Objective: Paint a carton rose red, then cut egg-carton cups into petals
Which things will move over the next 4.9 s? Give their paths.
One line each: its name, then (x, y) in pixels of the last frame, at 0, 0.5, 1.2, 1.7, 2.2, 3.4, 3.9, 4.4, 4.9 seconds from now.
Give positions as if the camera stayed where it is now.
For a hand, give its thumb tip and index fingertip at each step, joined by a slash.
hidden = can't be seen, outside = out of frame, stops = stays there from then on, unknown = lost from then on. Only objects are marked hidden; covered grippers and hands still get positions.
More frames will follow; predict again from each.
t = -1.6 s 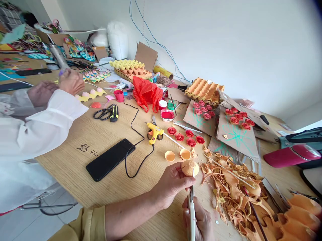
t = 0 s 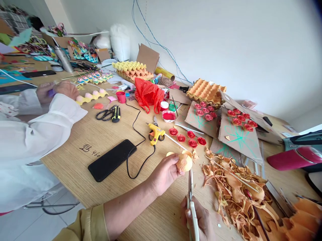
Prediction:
white-handled scissors: (191, 204) (190, 205) (193, 205) (194, 205) (194, 206) (195, 205) (193, 205) (202, 208) (204, 208)
orange egg-carton cup: (184, 163) (183, 169) (192, 167) (194, 168) (195, 170) (193, 169) (174, 148) (167, 145) hidden
left hand: (180, 156)/(180, 159) (181, 157)/(182, 163) (193, 172)/(191, 169) (193, 174)/(192, 172) (195, 176)/(193, 173) (195, 174)/(192, 172) (179, 153)/(175, 152) (166, 149)/(168, 152) (166, 153)/(172, 149)
right hand: (186, 210)/(182, 214) (183, 214)/(179, 216) (185, 210)/(184, 210) (185, 210)/(185, 209) (186, 211)/(184, 209) (187, 209)/(186, 215) (186, 208)/(186, 214) (193, 212)/(191, 214) (195, 212)/(193, 216)

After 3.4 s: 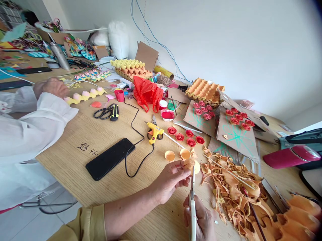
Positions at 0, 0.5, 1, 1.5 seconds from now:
white-handled scissors: (193, 202) (191, 202) (200, 205) (202, 205)
orange egg-carton cup: (192, 167) (173, 146) (165, 143) hidden
left hand: (193, 172)/(191, 170) (178, 151)/(174, 150) (165, 148)/(167, 151) (164, 152)/(170, 148)
right hand: (185, 207)/(184, 212) (184, 205)/(184, 211) (191, 209)/(189, 211) (193, 209)/(191, 213)

